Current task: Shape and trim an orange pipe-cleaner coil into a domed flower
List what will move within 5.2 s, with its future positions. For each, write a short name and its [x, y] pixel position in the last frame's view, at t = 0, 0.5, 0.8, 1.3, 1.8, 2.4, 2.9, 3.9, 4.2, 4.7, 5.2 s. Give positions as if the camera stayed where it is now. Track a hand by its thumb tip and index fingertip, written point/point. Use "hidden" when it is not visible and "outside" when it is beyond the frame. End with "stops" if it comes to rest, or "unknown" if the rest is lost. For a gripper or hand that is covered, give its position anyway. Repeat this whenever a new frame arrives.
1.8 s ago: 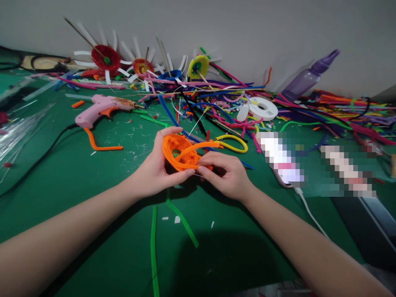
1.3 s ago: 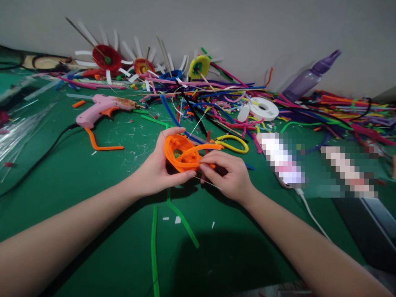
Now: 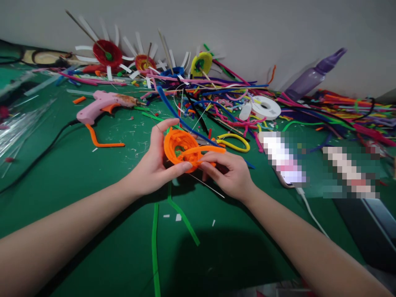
left hand: [192, 166]/[183, 121] [191, 167]/[186, 130] [191, 166]/[189, 134] [192, 164]/[188, 136] [191, 166]/[192, 136] [194, 166]/[191, 141] [193, 163]/[189, 140] [193, 164]/[191, 141] [194, 164]/[191, 142] [194, 166]/[191, 143] [195, 166]/[194, 136]

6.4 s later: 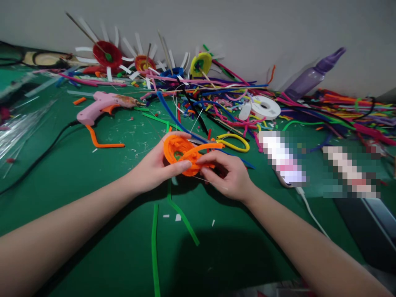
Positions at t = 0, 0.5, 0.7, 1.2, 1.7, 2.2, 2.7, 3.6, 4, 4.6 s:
left hand: [193, 163]/[191, 139] [195, 164]/[193, 141] [196, 164]/[193, 140] [195, 164]/[192, 140] [197, 164]/[195, 140] [196, 164]/[194, 141] [196, 164]/[193, 141] [194, 163]/[193, 140] [197, 174]/[196, 139] [196, 182]/[193, 140]

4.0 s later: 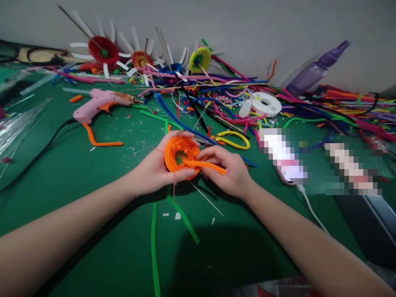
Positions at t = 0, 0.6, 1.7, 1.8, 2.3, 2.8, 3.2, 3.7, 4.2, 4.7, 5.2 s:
orange pipe-cleaner coil flower: [182, 156] [182, 157] [179, 151] [179, 151] [179, 152] [179, 151] [175, 146] [178, 147] stops
long blue pipe cleaner: [196, 134] [191, 130] [188, 131] [190, 131] [191, 132] [189, 131] [178, 118] [181, 120] [181, 120] [183, 122] [185, 123]
left hand: [196, 172]/[195, 136] [195, 180]/[192, 138] [187, 153]/[189, 132] [190, 156]/[192, 133] [189, 158]/[188, 132] [188, 156]/[187, 131] [190, 163]/[182, 125] [194, 168]/[184, 127] [192, 169]/[186, 133] [190, 165]/[186, 130] [193, 169]/[187, 132]
right hand: [199, 166]/[197, 161] [201, 164]/[202, 161] [205, 158]/[199, 150] [204, 158]/[199, 150] [195, 171]/[195, 164] [198, 167]/[192, 164] [208, 156]/[207, 144] [200, 159]/[201, 150] [204, 154]/[200, 154] [205, 154]/[202, 147] [199, 163]/[197, 158]

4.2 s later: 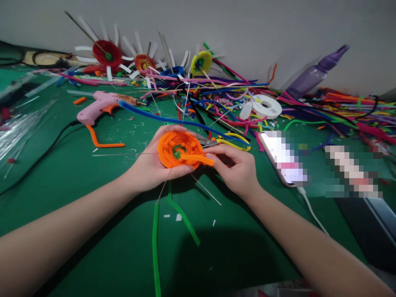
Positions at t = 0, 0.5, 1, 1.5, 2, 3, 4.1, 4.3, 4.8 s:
long blue pipe cleaner: [183, 122] [184, 124] [187, 126] [187, 126] [185, 124] [185, 123] [187, 125] [189, 125] [183, 130]
left hand: [193, 170]/[188, 135] [192, 166]/[188, 132] [194, 170]/[188, 134] [193, 167]/[187, 132] [193, 165]/[187, 128] [195, 166]/[187, 132] [194, 168]/[188, 135] [194, 170]/[188, 136] [195, 168]/[187, 143]
right hand: [206, 156]/[202, 156] [207, 156]/[204, 149] [200, 165]/[198, 160] [198, 170]/[197, 167] [201, 166]/[193, 165] [203, 159]/[199, 157] [204, 157]/[197, 157] [204, 155]/[201, 161] [205, 152]/[210, 165]

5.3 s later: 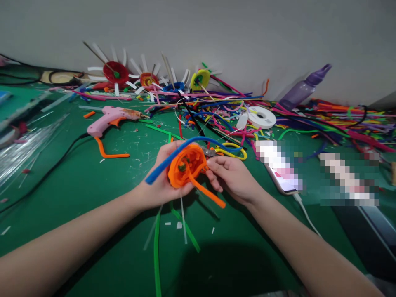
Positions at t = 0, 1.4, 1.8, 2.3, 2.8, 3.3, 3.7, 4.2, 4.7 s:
orange pipe-cleaner coil flower: [186, 165] [227, 140] [225, 136] [217, 144] [206, 151] [202, 152] [209, 162] [210, 150] [210, 160]
long blue pipe cleaner: [189, 141] [258, 137] [252, 137] [268, 166] [261, 190] [255, 189] [256, 221] [272, 208] [265, 231]
left hand: [196, 185]/[189, 144] [177, 156]/[188, 188] [174, 150]/[183, 172] [183, 148]/[195, 160] [186, 159]/[204, 156] [184, 163]/[201, 155] [187, 170]/[202, 160] [175, 152]/[184, 149] [182, 171]/[196, 154]
right hand: [205, 160]/[209, 170] [248, 140]/[245, 148] [247, 140]/[242, 147] [238, 148]/[239, 145] [227, 158]/[224, 156] [214, 164]/[214, 174] [218, 174]/[216, 189] [228, 156]/[228, 155] [223, 171]/[222, 163]

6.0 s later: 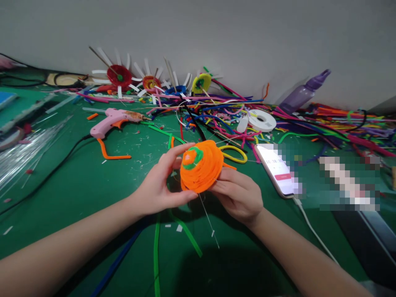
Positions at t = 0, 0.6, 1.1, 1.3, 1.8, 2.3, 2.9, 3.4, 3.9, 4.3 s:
orange pipe-cleaner coil flower: [202, 166] [199, 166] [198, 166] [199, 170] [201, 176] [198, 169] [197, 166] [199, 169] [199, 169] [201, 172]
left hand: [199, 194]/[196, 145] [192, 185]/[190, 144] [191, 185]/[187, 143] [194, 190]/[189, 147] [197, 199]/[192, 152] [194, 187]/[191, 147] [190, 183]/[189, 145] [194, 186]/[193, 148] [195, 185]/[194, 148] [193, 190]/[197, 150]
right hand: [209, 190]/[201, 191] [202, 186]/[199, 186] [197, 185]/[198, 184] [195, 187]/[195, 184] [201, 195]/[201, 193] [195, 193]/[199, 184] [205, 182]/[203, 193] [201, 185]/[200, 187] [202, 183]/[205, 192] [204, 186]/[205, 195]

